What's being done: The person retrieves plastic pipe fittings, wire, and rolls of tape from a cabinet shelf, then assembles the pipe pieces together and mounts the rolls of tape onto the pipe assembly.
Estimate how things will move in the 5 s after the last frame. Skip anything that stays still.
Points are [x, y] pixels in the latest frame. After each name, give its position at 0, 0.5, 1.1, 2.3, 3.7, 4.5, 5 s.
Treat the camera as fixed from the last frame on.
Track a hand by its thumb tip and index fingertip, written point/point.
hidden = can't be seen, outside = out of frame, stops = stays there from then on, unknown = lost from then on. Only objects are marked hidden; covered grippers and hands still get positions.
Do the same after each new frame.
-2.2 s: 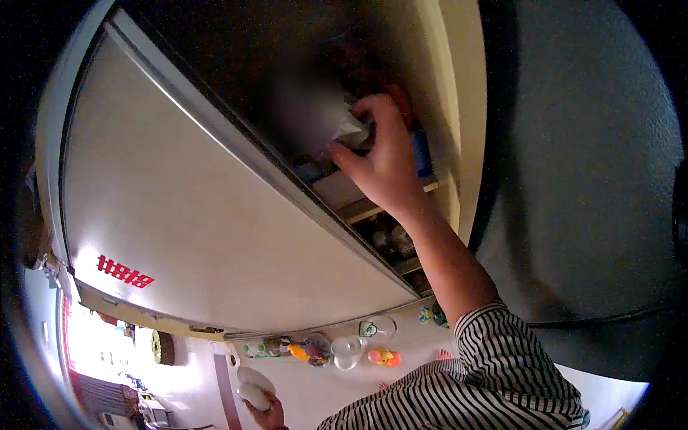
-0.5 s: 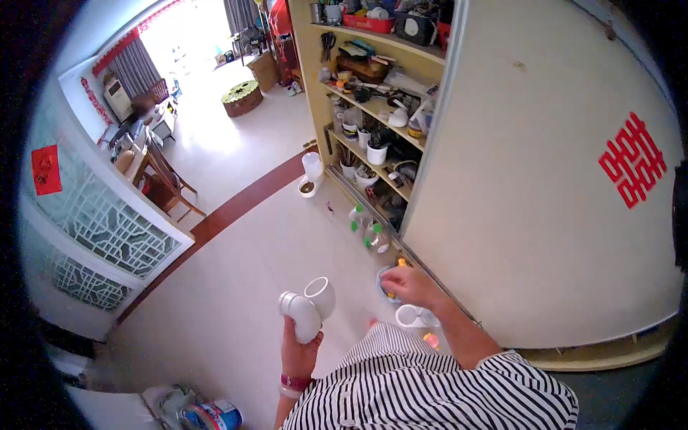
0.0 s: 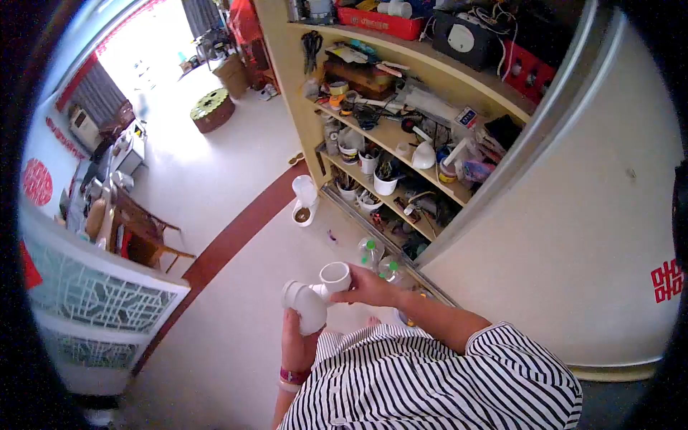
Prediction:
white PVC elbow fitting: [307, 306] [298, 185] [311, 166] [356, 149] [400, 152] stops
white PVC elbow fitting: [332, 279] [376, 166] [392, 127] [394, 134] stops
black wire: hidden hidden hidden hidden hidden [427, 68] [496, 124]
left hand: [296, 313]/[303, 297] [287, 180]/[297, 182] [300, 160]/[312, 166] [351, 129]/[351, 136] [399, 150]/[407, 146] [399, 149]/[403, 140] [398, 147]/[403, 140]
right hand: [334, 298]/[331, 277] [362, 162]/[381, 150] [382, 128]/[394, 112] [364, 147]/[367, 151] [427, 81]/[435, 85] [418, 68]/[433, 62] [491, 109]/[521, 99]

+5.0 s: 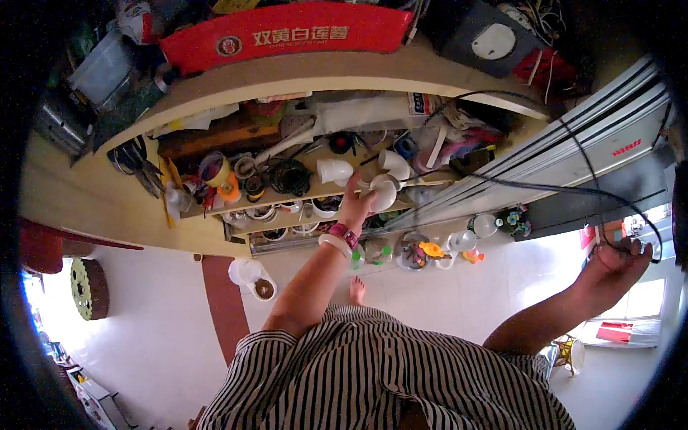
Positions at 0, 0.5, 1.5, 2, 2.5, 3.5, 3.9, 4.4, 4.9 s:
white PVC elbow fitting: [382, 192] [380, 195] [430, 346] [368, 347] [418, 374] [393, 336] [422, 350] [421, 365] [410, 354]
black wire: [581, 190] [547, 267] [496, 246] [451, 327] [396, 339] [448, 346] [449, 341] [442, 361] [451, 334]
left hand: [377, 192]/[362, 173] [376, 197]/[366, 179] [449, 321]/[458, 309] [353, 335]/[370, 317] [425, 360]/[424, 354] [369, 324]/[370, 325] [406, 342]/[400, 344] [419, 342]/[410, 339] [407, 337]/[404, 332]
right hand: [632, 260]/[641, 245] [634, 304]/[640, 295] [516, 294]/[525, 263] [523, 314]/[521, 301] [434, 351]/[427, 339] [478, 325]/[467, 327] [459, 339]/[455, 336] [450, 358]/[451, 352] [423, 350]/[425, 343]

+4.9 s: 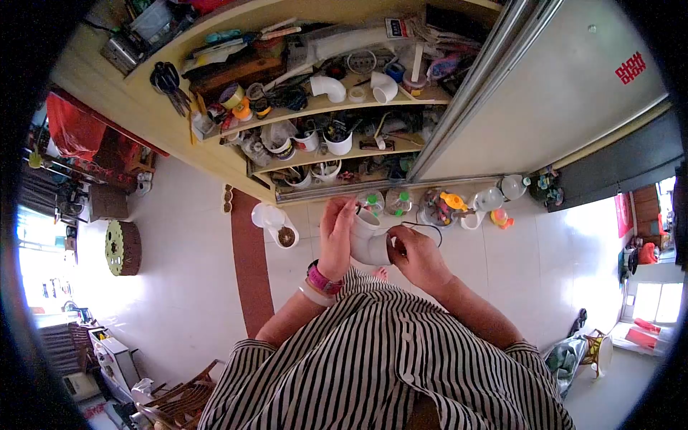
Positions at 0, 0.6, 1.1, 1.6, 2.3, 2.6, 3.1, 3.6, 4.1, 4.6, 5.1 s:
white PVC elbow fitting: [368, 243] [370, 247] [362, 237] [290, 161] [293, 149] [272, 167] [305, 155] [315, 132] [311, 139] [300, 149] [298, 162]
white PVC elbow fitting: [329, 87] [329, 87] [329, 87] [329, 87] [329, 87] [329, 87] [329, 87] [325, 84] [336, 76] [320, 97] [305, 118]
black wire: [423, 226] [425, 224] [405, 219] [340, 172] [322, 134] [315, 120] [319, 136] [283, 116] [296, 95] [292, 110] [315, 107]
left hand: [358, 209]/[356, 204] [360, 223]/[359, 212] [358, 205]/[354, 195] [270, 132]/[266, 125] [273, 93]/[270, 86] [276, 94]/[276, 81] [292, 120]/[299, 130] [291, 123]/[297, 125] [294, 116]/[304, 114] [292, 122]/[289, 123] [291, 129]/[297, 123]
right hand: [391, 248]/[393, 239] [389, 252]/[399, 246] [373, 251]/[371, 224] [367, 184]/[368, 173] [275, 157]/[284, 139] [286, 133]/[283, 128] [300, 107]/[307, 96] [325, 90]/[331, 70] [331, 72]/[334, 73] [310, 100]/[314, 90] [305, 120]/[305, 94]

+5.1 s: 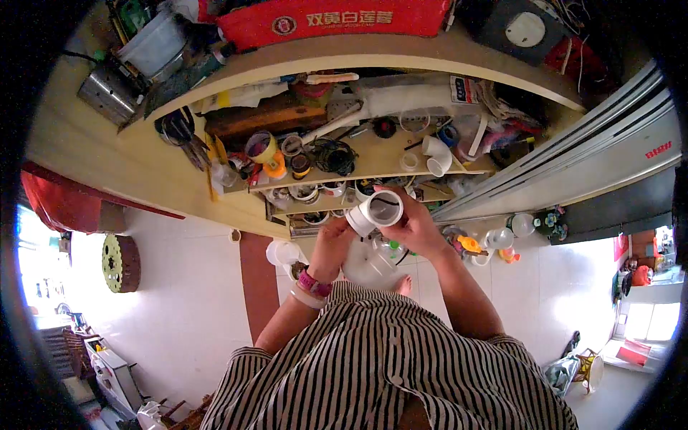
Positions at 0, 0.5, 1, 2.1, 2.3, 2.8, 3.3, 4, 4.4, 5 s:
white PVC elbow fitting: [371, 269] [372, 274] [368, 261] [393, 272] [387, 282] [386, 254] [316, 256] [445, 298] [449, 300] [435, 270]
white PVC elbow fitting: [374, 213] [381, 211] [363, 200] [371, 246] [379, 245] [316, 217] [252, 242] [429, 261] [445, 273] [459, 265]
black wire: [387, 203] [397, 201] [388, 196] [377, 220] [385, 200] [368, 234] [410, 253] [453, 262] [474, 249] [474, 218]
left hand: [359, 228]/[365, 219] [364, 231]/[373, 221] [347, 209]/[358, 206] [378, 217]/[376, 213] [380, 209]/[373, 208] [267, 181]/[285, 195] [177, 222]/[210, 234] [434, 177]/[449, 191] [429, 153]/[440, 140] [443, 157]/[445, 137]
right hand: [381, 225]/[380, 191] [383, 230]/[380, 207] [399, 216]/[404, 196] [382, 230]/[393, 192] [366, 262]/[378, 223] [429, 266]/[422, 235] [517, 228]/[517, 230] [431, 238]/[423, 230] [466, 232]/[451, 230] [473, 227]/[469, 230]

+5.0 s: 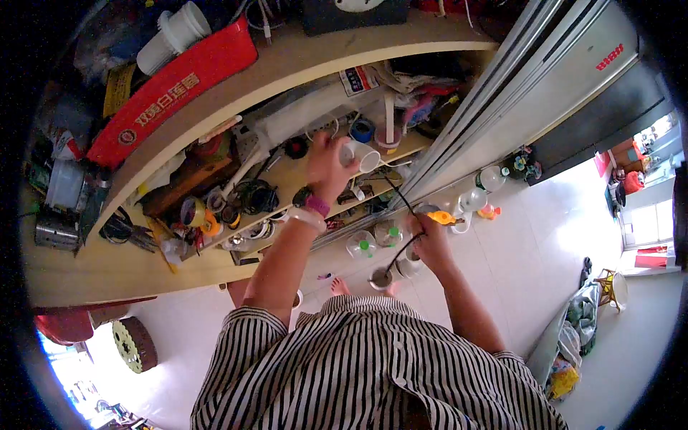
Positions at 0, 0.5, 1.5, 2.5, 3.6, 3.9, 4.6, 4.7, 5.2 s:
white PVC elbow fitting: [384, 276] [386, 266] [347, 277] [347, 260] [322, 327] hidden hidden hidden hidden
white PVC elbow fitting: [411, 261] [409, 261] [383, 262] [375, 264] [323, 311] [321, 312] [315, 315] [321, 317] [331, 312]
white PVC elbow fitting: [359, 157] [338, 175] [347, 204] [348, 217] [311, 270] [298, 287] [293, 339] [299, 341] [296, 335]
black wire: [410, 210] [401, 233] [376, 250] [360, 243] [309, 274] [325, 282] [302, 252] [301, 248] [315, 293]
left hand: [354, 159]/[347, 139] [342, 184]/[328, 164] [341, 208]/[321, 186] [320, 214]/[314, 206] [334, 294]/[326, 260] [321, 302]/[317, 271] [305, 317]/[306, 310] [310, 314]/[311, 311] [333, 294]/[338, 289]
right hand: [410, 220]/[410, 223] [406, 222]/[411, 220] [375, 229]/[369, 231] [374, 240]/[367, 225] [313, 293]/[314, 288] [339, 273]/[332, 274] [297, 198]/[306, 208] [300, 193]/[312, 198] [267, 289]/[284, 270]

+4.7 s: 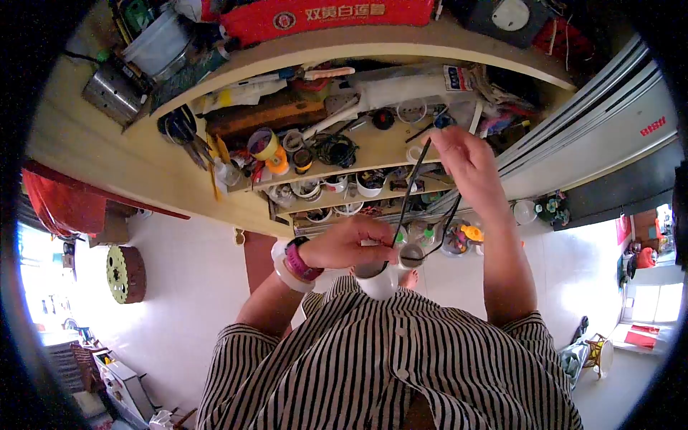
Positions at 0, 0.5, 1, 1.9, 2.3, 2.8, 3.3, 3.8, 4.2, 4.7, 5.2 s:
white PVC elbow fitting: [409, 258] [413, 258] [394, 266] hidden hidden hidden hidden [422, 250] [417, 258] [409, 270] hidden
white PVC elbow fitting: [376, 279] [370, 275] [359, 266] [367, 249] [366, 253] [374, 251] [381, 250] [386, 223] [388, 232] [390, 243] [391, 255]
black wire: [412, 186] [404, 236] [409, 227] [393, 233] [378, 233] [355, 250] [389, 229] [401, 230] [380, 217] [385, 224] [394, 221]
left hand: [392, 256]/[389, 256] [405, 249]/[407, 247] [394, 224]/[397, 251] [381, 219]/[392, 226] [374, 232]/[380, 229] [382, 240]/[385, 236] [372, 227]/[377, 228] [347, 229]/[353, 208] [392, 253]/[400, 243] [383, 229]/[385, 219] [389, 223]/[389, 215]
right hand: [437, 134]/[434, 147] [386, 206]/[405, 194] [410, 200]/[406, 178] [411, 238]/[402, 223] [396, 245]/[394, 245] [391, 247]/[388, 246] [438, 209]/[434, 189] [471, 199]/[462, 200] [393, 228]/[399, 221] [397, 213]/[396, 213] [402, 224]/[400, 229]

